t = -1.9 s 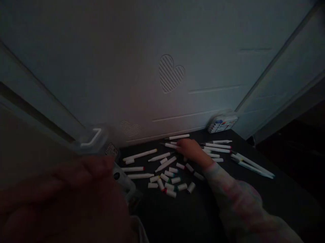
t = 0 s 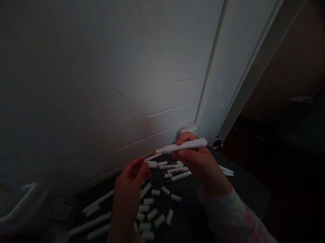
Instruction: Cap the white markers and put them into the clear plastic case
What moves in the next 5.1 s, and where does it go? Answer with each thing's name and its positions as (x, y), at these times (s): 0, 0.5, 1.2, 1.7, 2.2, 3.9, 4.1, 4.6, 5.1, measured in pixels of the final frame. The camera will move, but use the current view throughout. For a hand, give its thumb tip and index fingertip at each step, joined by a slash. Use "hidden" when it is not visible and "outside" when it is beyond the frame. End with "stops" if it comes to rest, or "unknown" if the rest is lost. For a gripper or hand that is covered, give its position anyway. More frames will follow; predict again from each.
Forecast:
white dual-tip orange marker: (185, 145) (203, 162) (203, 174) (199, 171) (193, 170) (176, 176) (182, 182) (184, 186) (191, 186)
white cap with orange end: (151, 165) (137, 179) (140, 180) (138, 184) (152, 182) (158, 203) (162, 213) hidden hidden
left hand: (148, 162)/(145, 159) (134, 175)/(135, 169) (130, 178)/(129, 171) (128, 183)/(126, 176) (146, 186)/(139, 178) (168, 190)/(167, 189) (170, 196)/(173, 196) unknown
right hand: (178, 153)/(179, 146) (199, 160)/(198, 160) (197, 179)/(197, 171) (194, 173)/(190, 169) (183, 174)/(183, 170) (174, 154)/(178, 170) (182, 152)/(191, 175) (183, 162)/(191, 190) (185, 162)/(194, 189)

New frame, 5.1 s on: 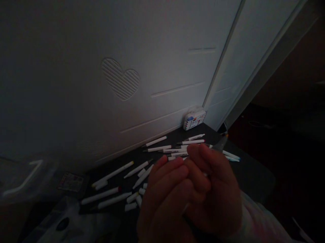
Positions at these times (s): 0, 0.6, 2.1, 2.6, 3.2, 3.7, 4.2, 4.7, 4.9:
white dual-tip orange marker: (203, 170) (200, 170) (192, 172) (194, 171) (170, 167) (114, 160) (124, 161) (124, 163) (123, 164)
white cap with orange end: hidden (174, 206) (166, 201) (165, 196) (161, 174) (158, 157) (166, 158) stops
left hand: (190, 198)/(188, 187) (178, 180)/(185, 182) (176, 180)/(176, 177) (171, 177)/(175, 181) (172, 170)/(171, 162) (103, 161)/(96, 156) (112, 165)/(107, 153) (113, 170)/(107, 157) (109, 173)/(102, 159)
right hand: (198, 144)/(205, 174) (197, 138)/(206, 174) (188, 142)/(188, 173) (188, 149)/(190, 171) (163, 172)/(148, 151) (157, 163)/(149, 155) (164, 162)/(158, 152) (163, 164)/(161, 151) (164, 166)/(161, 152)

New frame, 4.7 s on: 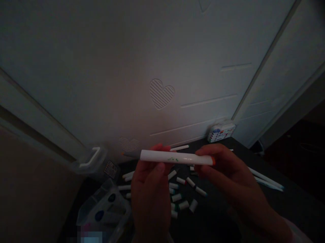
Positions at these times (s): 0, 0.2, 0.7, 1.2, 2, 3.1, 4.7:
white dual-tip orange marker: (168, 157) (168, 158) (167, 159) (169, 160) (175, 162) (173, 162) hidden
white cap with orange end: (205, 161) (205, 161) (204, 160) (209, 163) (219, 163) (216, 165) hidden
left hand: (161, 161)/(160, 150) (160, 162)/(158, 151) (161, 159)/(162, 153) (163, 160)/(162, 156) (178, 164)/(168, 155) (183, 165)/(176, 155) unknown
right hand: (198, 166)/(197, 154) (199, 167)/(197, 155) (200, 167)/(195, 157) (205, 166)/(198, 161) (218, 165)/(209, 164) (213, 167)/(204, 162) (201, 172)/(191, 170)

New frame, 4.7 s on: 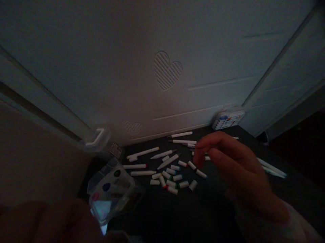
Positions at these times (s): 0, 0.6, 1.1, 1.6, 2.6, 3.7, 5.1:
white dual-tip orange marker: hidden hidden outside outside (163, 144) (178, 148) (189, 149)
white cap with orange end: hidden hidden (55, 210) (48, 217) (175, 181) hidden hidden
white cap with orange end: hidden hidden hidden hidden (212, 151) (245, 121) (258, 137)
right hand: (207, 153)/(197, 150) (161, 178)/(163, 180) (161, 182)/(163, 181) (161, 184)/(163, 184) (213, 144)/(208, 157) (255, 116)/(248, 117) (265, 144)/(266, 131)

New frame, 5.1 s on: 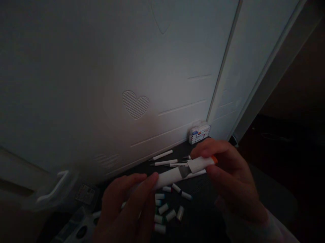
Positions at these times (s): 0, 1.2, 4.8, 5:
white dual-tip orange marker: (158, 182) (179, 179) outside (138, 218)
white cap with orange end: hidden hidden outside (161, 217)
white cap with orange end: (202, 163) (188, 144) outside (98, 225)
left hand: (147, 192)/(155, 177) (182, 187)/(180, 171) (55, 236)/(101, 206) (71, 216)/(109, 196)
right hand: (208, 167)/(205, 157) (178, 193)/(167, 179) unknown

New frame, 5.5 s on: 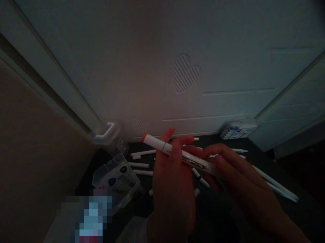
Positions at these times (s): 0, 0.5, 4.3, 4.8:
white dual-tip orange marker: (187, 157) (194, 155) hidden hidden
white cap with orange end: (214, 171) (235, 170) hidden hidden
left hand: (174, 143)/(172, 131) (181, 141)/(181, 139) unknown
right hand: (213, 158)/(201, 163) (212, 168)/(203, 156) (192, 166)/(189, 170) (215, 160)/(204, 154)

